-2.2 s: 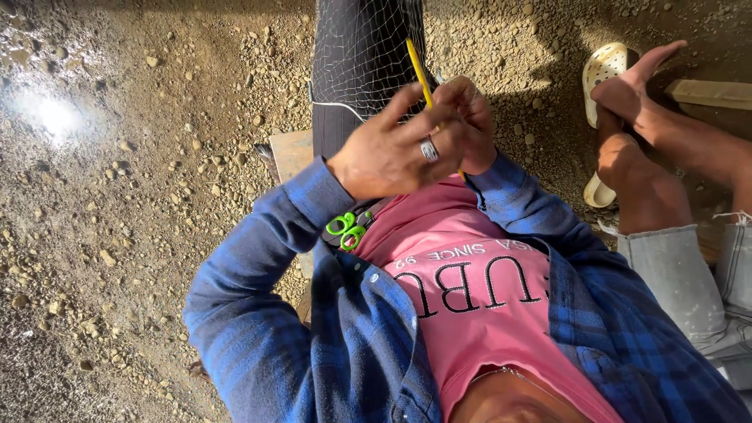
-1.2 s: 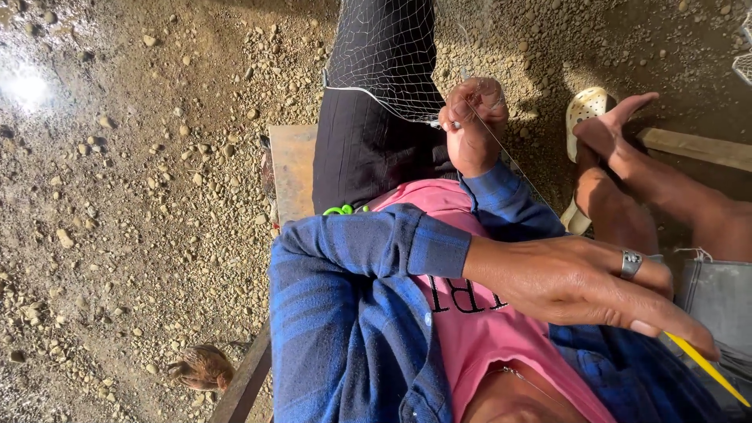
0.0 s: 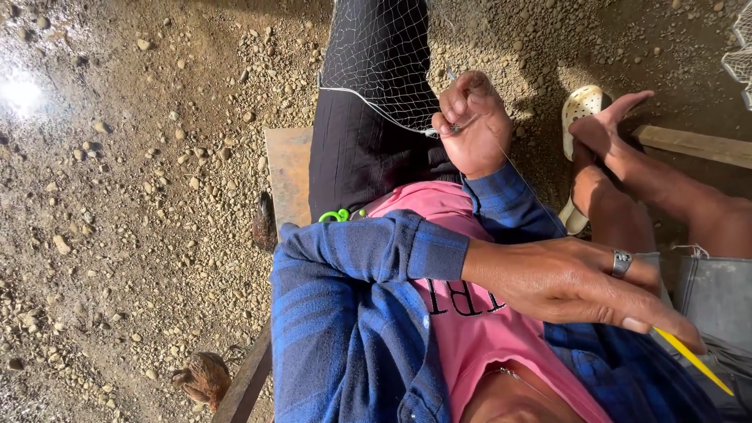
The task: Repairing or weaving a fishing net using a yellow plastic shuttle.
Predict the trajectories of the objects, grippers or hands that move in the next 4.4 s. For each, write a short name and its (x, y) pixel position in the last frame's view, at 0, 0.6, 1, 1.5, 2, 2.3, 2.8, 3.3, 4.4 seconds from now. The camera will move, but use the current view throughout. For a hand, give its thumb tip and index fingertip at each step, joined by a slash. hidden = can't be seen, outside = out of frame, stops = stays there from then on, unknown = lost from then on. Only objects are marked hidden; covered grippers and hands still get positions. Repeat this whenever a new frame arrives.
yellow plastic netting shuttle: (653, 328) (656, 333) (665, 321) (390, 113) (377, 122) (393, 114) (416, 96) (352, 181) (393, 204)
white mesh fishing net: (378, 63) (378, 62) (377, 60) (381, 61) (380, 55) (388, 51) (386, 35) (374, 55) (365, 62)
left hand: (634, 330)/(692, 332) (637, 333)/(695, 340) (635, 315)/(700, 323) (388, 118)/(405, 102) (381, 123)/(401, 104) (390, 119)/(415, 103) (439, 95)/(442, 79) (347, 180)/(356, 153) (401, 202)/(410, 172)
right hand: (466, 100)/(465, 87) (465, 101)/(473, 99) (470, 93)/(474, 91) (446, 97)/(445, 106) (432, 106)/(430, 102) (427, 107)/(426, 100) (421, 101)/(424, 114) (415, 106)/(412, 107) (430, 113)/(429, 113)

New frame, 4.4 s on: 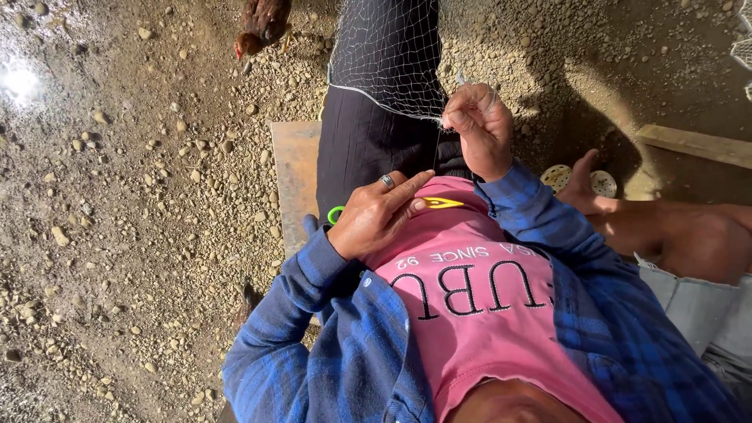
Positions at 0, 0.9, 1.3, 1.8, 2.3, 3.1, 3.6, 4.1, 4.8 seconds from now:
yellow plastic netting shuttle: (414, 204) (402, 124) (404, 137) (475, 189) (431, 120) (436, 117) (440, 115) (452, 98) (207, 36)
white mesh fishing net: (387, 59) (393, 59) (398, 54) (397, 54) (403, 52) (403, 49) (401, 48) (399, 34) (396, 55)
left hand: (422, 202)/(431, 172) (400, 131)/(409, 115) (409, 147)/(408, 117) (483, 193)/(500, 164) (431, 130)/(439, 99) (435, 119)/(451, 102) (443, 119)/(454, 99) (476, 98)/(482, 79) (175, 42)/(180, 2)
right hand: (451, 112)/(450, 112) (500, 103)/(495, 100) (514, 90)/(520, 84) (485, 116)/(494, 100) (504, 96)/(504, 97) (502, 100)/(499, 97) (490, 102)/(488, 100) (472, 102)/(473, 91) (472, 98)/(468, 92)

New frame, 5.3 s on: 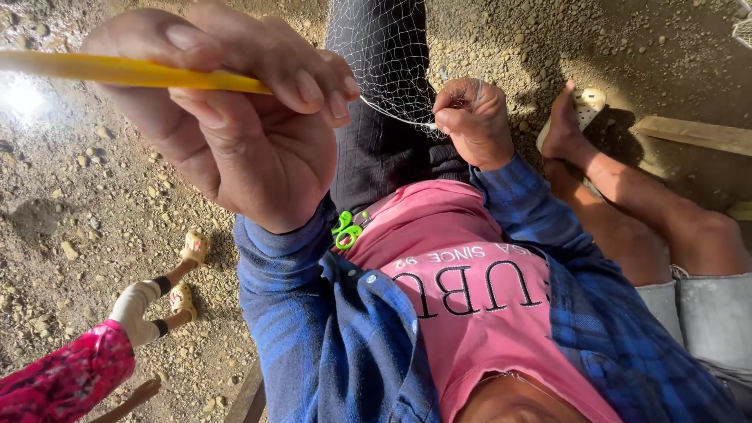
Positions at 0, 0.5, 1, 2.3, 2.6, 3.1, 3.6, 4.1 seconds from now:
yellow plastic netting shuttle: (176, 78) (227, 125) (404, 137) (625, 278) (628, 276) (614, 264) (529, 156) (405, 121)
left hand: (189, 84)/(200, 59) (223, 139)/(234, 115) (402, 140)/(406, 123) (613, 248)/(635, 268) (628, 276)/(653, 270) (620, 269)/(634, 263) (519, 169)/(554, 149) (411, 123)/(435, 107)
right hand: (437, 112)/(437, 108) (444, 105)/(443, 103) (465, 91)/(467, 92) (472, 92)/(472, 89) (466, 101)/(465, 104) (463, 119)/(460, 123) (465, 109)/(469, 117) (453, 113)/(453, 112)

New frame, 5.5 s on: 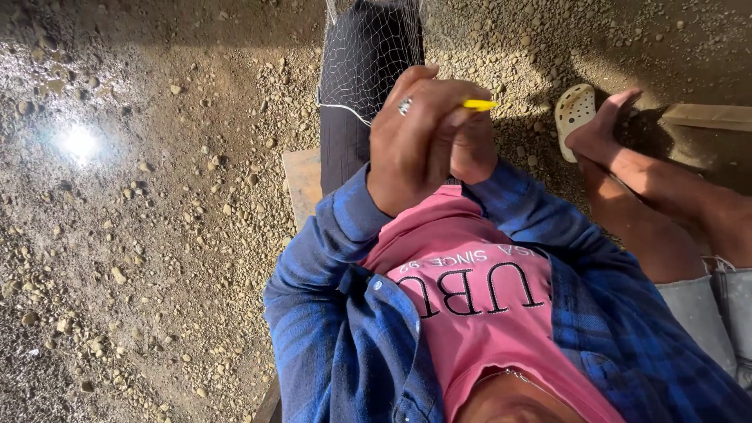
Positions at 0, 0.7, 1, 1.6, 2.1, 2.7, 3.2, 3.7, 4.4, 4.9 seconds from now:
yellow plastic netting shuttle: (444, 108) (379, 155) (429, 241) (409, 220) (424, 229) (342, 119) (352, 118) (439, 198) (397, 217) (402, 219)
white mesh fishing net: (369, 61) (368, 74) (366, 79) (365, 81) (362, 78) (359, 69) (362, 68) (358, 75) stops
left hand: (459, 113)/(475, 94) (423, 164)/(426, 166) (431, 252)/(446, 248) (424, 225)/(442, 204) (445, 240)/(463, 216) (371, 117)/(391, 108) (391, 123)/(401, 118) (462, 225)/(458, 221) (414, 216)/(419, 184) (413, 223)/(431, 195)
right hand: (430, 106)/(437, 120) (427, 117)/(428, 118) (423, 118)/(423, 116) (420, 131)/(419, 130) (426, 143)/(424, 139) (436, 118)/(429, 132) (433, 125)/(426, 138) (425, 126)/(419, 142) (426, 131)/(418, 128) (420, 131)/(422, 133)

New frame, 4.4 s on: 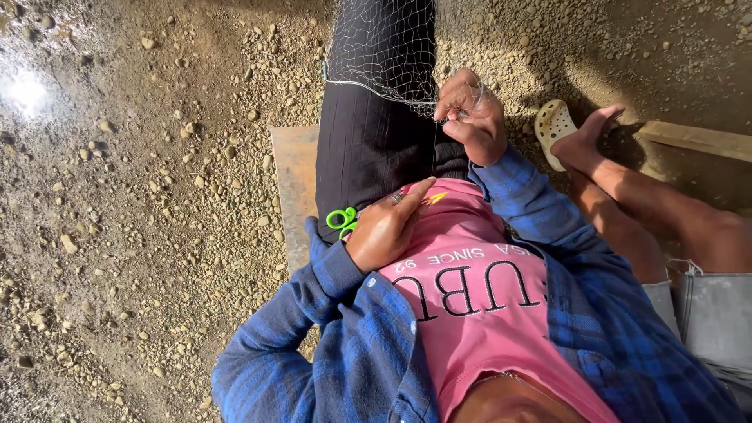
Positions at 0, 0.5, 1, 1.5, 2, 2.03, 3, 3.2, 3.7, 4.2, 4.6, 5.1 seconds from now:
yellow plastic netting shuttle: (405, 209) (407, 210) (376, 145) (397, 70) (408, 82) (412, 88) (626, 316) (672, 325) (682, 316) (693, 322) (688, 319) (697, 326)
white mesh fishing net: (382, 56) (382, 58) (384, 58) (398, 30) (402, 25) (401, 26) (381, 63) (381, 62) (383, 56) stops
left hand: (423, 209)/(431, 177) (417, 215)/(439, 189) (391, 149)/(394, 114) (427, 66)/(420, 85) (448, 95)/(430, 111) (453, 98)/(439, 112) (622, 330)/(654, 326) (665, 341)/(702, 343) (677, 332)/(720, 332) (680, 337)/(726, 334) (679, 335)/(721, 334) (682, 339)/(735, 338)
right hand: (447, 122)/(440, 118) (443, 121)/(442, 124) (474, 93)/(462, 99) (477, 103)/(453, 112) (467, 113)/(453, 116) (464, 115)/(453, 117) (481, 95)/(471, 102) (478, 96)/(472, 101) (495, 83)/(495, 77) (486, 94)/(489, 93) (497, 94)/(495, 91) (487, 103)/(497, 97)

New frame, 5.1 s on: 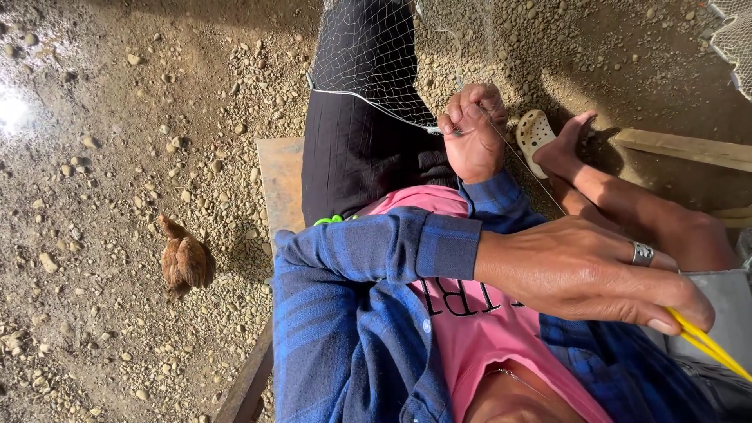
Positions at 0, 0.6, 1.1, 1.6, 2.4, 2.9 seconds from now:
yellow plastic netting shuttle: (670, 311) (666, 309) (675, 314) (676, 316) (676, 316) (419, 102)
white mesh fishing net: (365, 65) (366, 64) (366, 64) (366, 64) (366, 63) (371, 50)
left hand: (656, 325)/(705, 321) (656, 327)/(699, 324) (669, 336)/(713, 328) (670, 338)/(714, 326) (672, 338)/(716, 327) (439, 108)/(464, 88)
right hand: (467, 108)/(475, 102) (480, 100)/(485, 99) (476, 110)/(476, 98) (479, 103)/(483, 101) (475, 111)/(483, 108) (469, 100)/(471, 108)

